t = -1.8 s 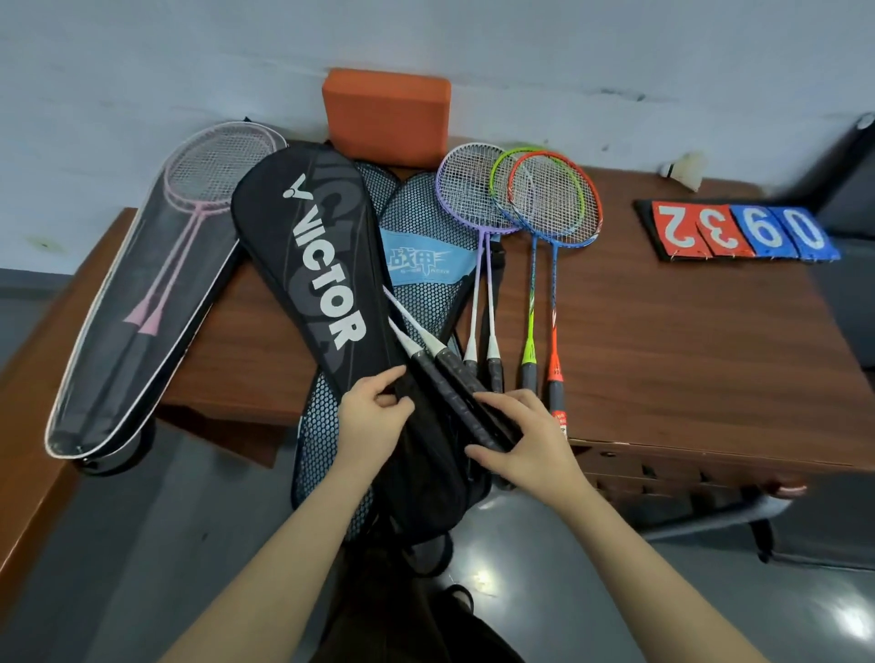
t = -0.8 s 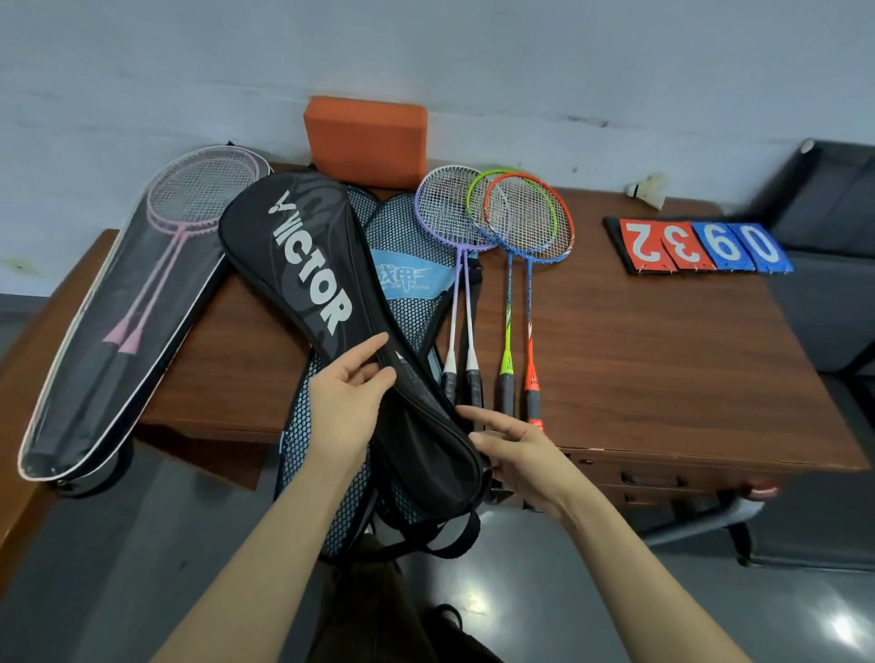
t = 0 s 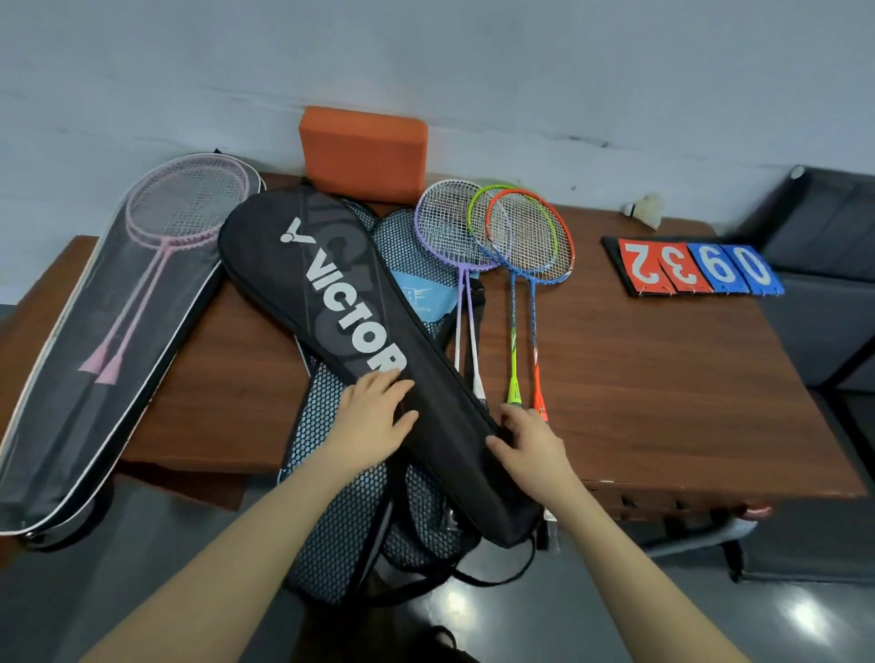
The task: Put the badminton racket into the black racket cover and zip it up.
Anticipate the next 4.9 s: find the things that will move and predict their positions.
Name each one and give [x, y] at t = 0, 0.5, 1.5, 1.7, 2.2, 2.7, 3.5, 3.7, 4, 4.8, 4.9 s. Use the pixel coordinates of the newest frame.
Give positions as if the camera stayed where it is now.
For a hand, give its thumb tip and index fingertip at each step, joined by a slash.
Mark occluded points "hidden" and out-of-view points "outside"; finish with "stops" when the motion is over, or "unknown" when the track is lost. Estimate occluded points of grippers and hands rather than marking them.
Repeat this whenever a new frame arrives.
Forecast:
black Victor racket cover: [380, 358] [362, 350] [342, 346] [327, 315] [316, 288] [304, 270] [328, 308] [324, 308] [325, 322] [341, 381] [342, 387]
left hand: [415, 406]/[411, 372] [342, 313]/[335, 280] [311, 235]/[310, 218] [306, 201]/[306, 180] [303, 169]/[303, 166] [289, 158]/[290, 153] [321, 179]/[324, 169] [348, 219]/[360, 219] [351, 219]/[356, 227] [376, 301]/[385, 303] [377, 312]/[386, 311]
right hand: [488, 435]/[497, 403] [377, 308]/[394, 279] [351, 247]/[359, 241] [338, 229]/[340, 217] [336, 188]/[333, 185] [313, 163]/[309, 165] [369, 227]/[368, 230] [363, 230]/[363, 231] [369, 247]/[368, 248] [391, 323]/[387, 322] [394, 328]/[390, 327]

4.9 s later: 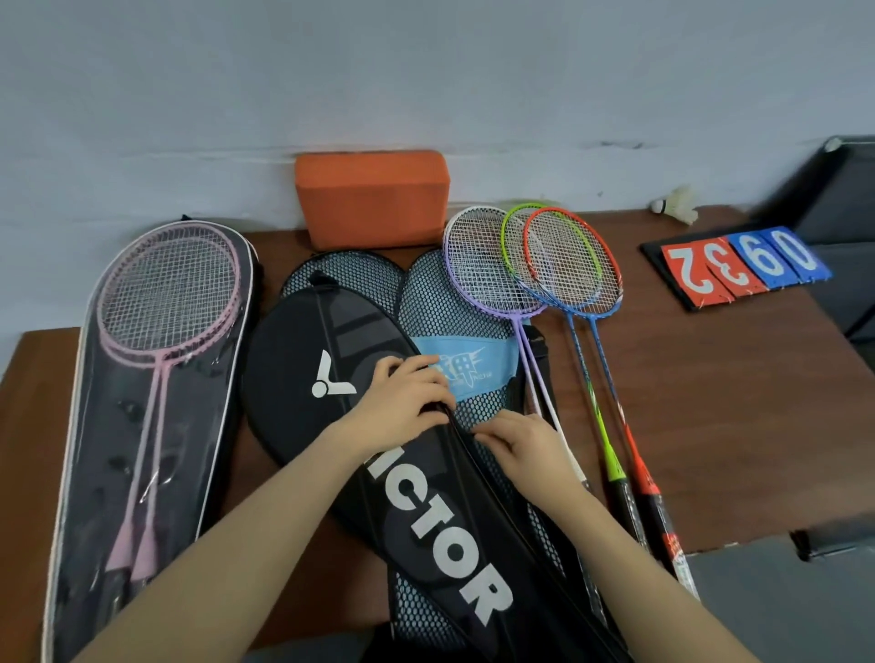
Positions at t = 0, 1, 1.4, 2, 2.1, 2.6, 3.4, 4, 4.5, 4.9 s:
black Victor racket cover: [437, 519] [473, 502] [495, 459] [517, 457] [524, 457] [536, 450] [487, 438] [506, 504] [487, 535] [373, 578]
left hand: [451, 413]/[458, 405] [498, 436]/[501, 437] [503, 400]/[504, 390] [588, 449]/[589, 441] [590, 443]/[590, 437] [606, 436]/[605, 432] [520, 483]/[467, 451] [514, 503]/[456, 467] [490, 541]/[428, 503] [355, 547]/[338, 501]
right hand: [479, 433]/[472, 429] [529, 475]/[521, 469] [617, 487]/[605, 484] [711, 519]/[699, 515] [738, 532]/[727, 525] [777, 567]/[769, 558] [559, 451]/[558, 407] [564, 504]/[552, 453] [534, 532]/[525, 487] [443, 557]/[441, 513]

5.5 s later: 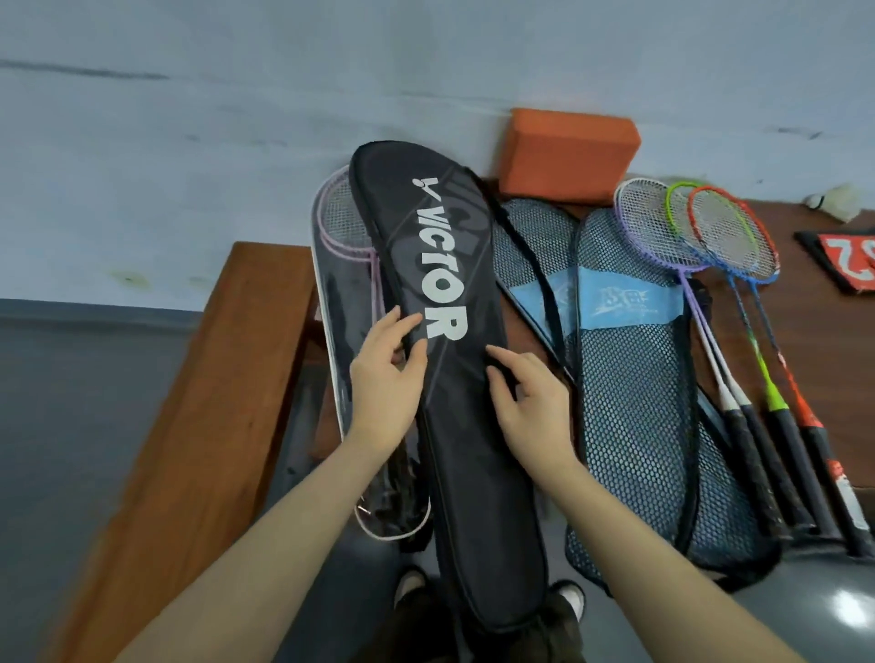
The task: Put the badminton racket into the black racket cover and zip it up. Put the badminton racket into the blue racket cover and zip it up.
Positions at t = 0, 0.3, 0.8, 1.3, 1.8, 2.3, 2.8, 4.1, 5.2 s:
black Victor racket cover: [451, 362] [387, 341] [380, 340] [384, 340] [410, 351] [408, 352] [417, 345] stops
blue mesh racket cover: [632, 376] [632, 376] [632, 376] [632, 376] [632, 376] [632, 376] [632, 376] [647, 358] [594, 377]
left hand: [422, 343]/[420, 314] [358, 326]/[349, 301] [350, 358]/[334, 334] [361, 361]/[339, 332] [382, 365]/[371, 336] [375, 367]/[363, 346] [607, 367]/[596, 346] [649, 308]/[645, 283] [645, 373]/[623, 340]
right hand: [491, 370]/[488, 346] [419, 339]/[420, 315] [409, 362]/[411, 338] [412, 348]/[430, 311] [438, 366]/[457, 335] [443, 363]/[458, 337] [672, 386]/[670, 370] [723, 326]/[716, 309] [654, 344]/[650, 328]

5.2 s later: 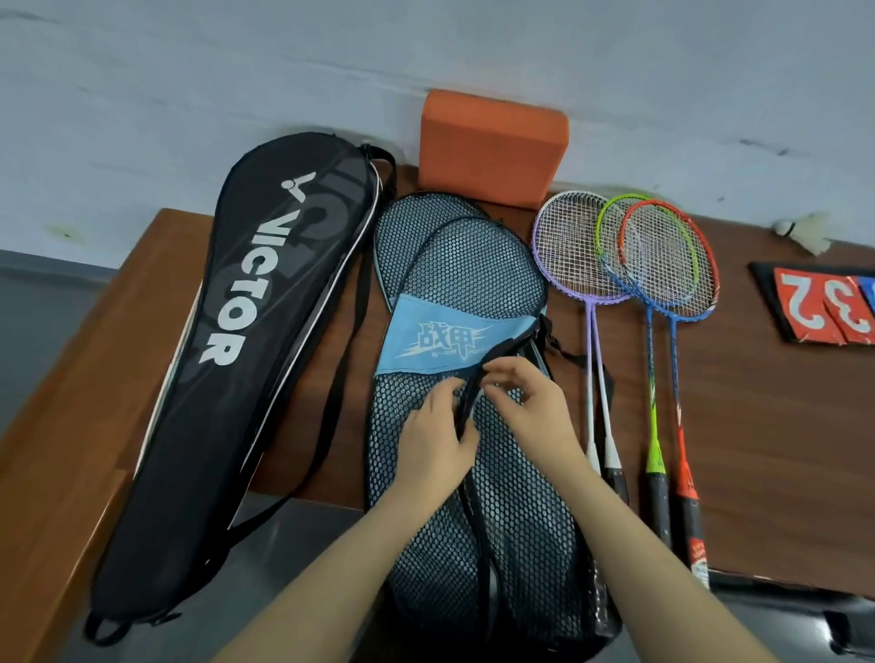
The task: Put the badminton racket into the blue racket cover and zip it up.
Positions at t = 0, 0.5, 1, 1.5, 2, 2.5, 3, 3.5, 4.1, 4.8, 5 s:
blue mesh racket cover: [444, 410] [445, 405] [471, 382] [492, 381] [456, 405] [453, 468] [494, 500] [531, 405] [545, 392] [536, 378] [536, 385]
left hand: [475, 419]/[461, 377] [429, 385]/[442, 361] [466, 315]/[473, 271] [470, 289]/[484, 274] [445, 342]/[451, 292] [474, 408]/[476, 367] [494, 384]/[506, 364] [564, 290]/[570, 275] [581, 311]/[583, 295] [575, 319]/[574, 296] [568, 341]/[568, 295]
right hand: [488, 387]/[485, 368] [475, 357]/[503, 336] [494, 333]/[500, 278] [543, 329]/[567, 302] [551, 404]/[546, 408] [597, 444]/[595, 432] [576, 463]/[578, 441] [672, 416]/[671, 404] [679, 440]/[676, 409] [645, 389]/[664, 360] [657, 389]/[671, 358]

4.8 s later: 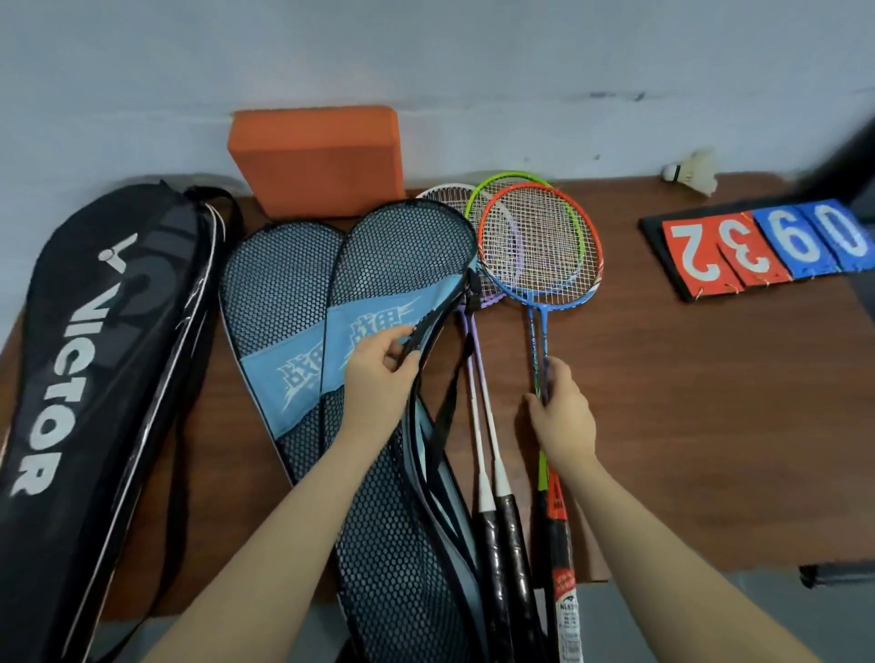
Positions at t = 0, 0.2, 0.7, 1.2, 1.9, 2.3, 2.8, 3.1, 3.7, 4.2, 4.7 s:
blue mesh racket cover: [390, 424] [387, 434] [394, 447] [448, 432] [420, 451] [410, 456] [404, 466] [402, 464] [397, 465] [383, 477] [386, 455]
pair of red and green rackets with blue shafts: [540, 344] [544, 347] [581, 332] [624, 357] [605, 428] [621, 468] [612, 538] [599, 555] [588, 571] [557, 538] [560, 482]
left hand: [416, 351]/[413, 325] [412, 378]/[402, 327] [419, 334]/[415, 304] [477, 284]/[471, 261] [421, 323]/[413, 304] [413, 334]/[401, 317] [453, 408]/[439, 366] [413, 385]/[399, 369] [444, 423]/[453, 379] [406, 435]/[406, 389] [415, 424]/[408, 383]
right hand: [530, 395]/[546, 359] [539, 395]/[550, 356] [573, 387]/[591, 344] [637, 443]/[646, 388] [643, 515]/[634, 463] [655, 564]/[649, 505] [644, 640]/[638, 584] outside/[620, 597] outside/[609, 618] [580, 623]/[566, 575] [581, 545]/[572, 494]

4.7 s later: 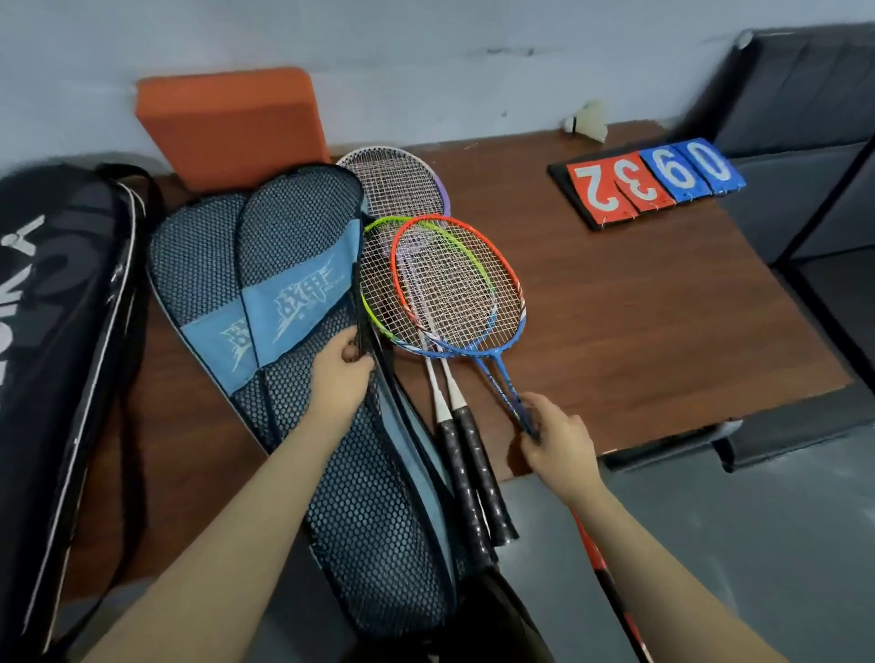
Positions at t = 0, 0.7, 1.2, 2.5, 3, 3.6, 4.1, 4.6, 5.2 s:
blue mesh racket cover: [342, 390] [336, 382] [345, 391] [312, 390] [311, 388] [311, 382] [333, 385] [314, 372] [324, 378]
pair of red and green rackets with blue shafts: [506, 391] [510, 369] [540, 401] [396, 368] [394, 359] [390, 361] [396, 356] [365, 356] [364, 382]
left hand: [365, 357]/[354, 321] [367, 364]/[365, 332] [360, 342]/[354, 313] [344, 377]/[350, 356] [340, 375]/[349, 350] [342, 424]/[337, 389] [349, 419]/[360, 387] [318, 406]/[324, 381] [385, 506]/[339, 447]
right hand: [529, 438]/[517, 397] [505, 377]/[497, 331] [531, 400]/[520, 353] [395, 374]/[387, 339] [387, 361]/[381, 327] [384, 365]/[384, 330] [374, 360]/[374, 329] [359, 365]/[362, 336] [418, 480]/[424, 447]

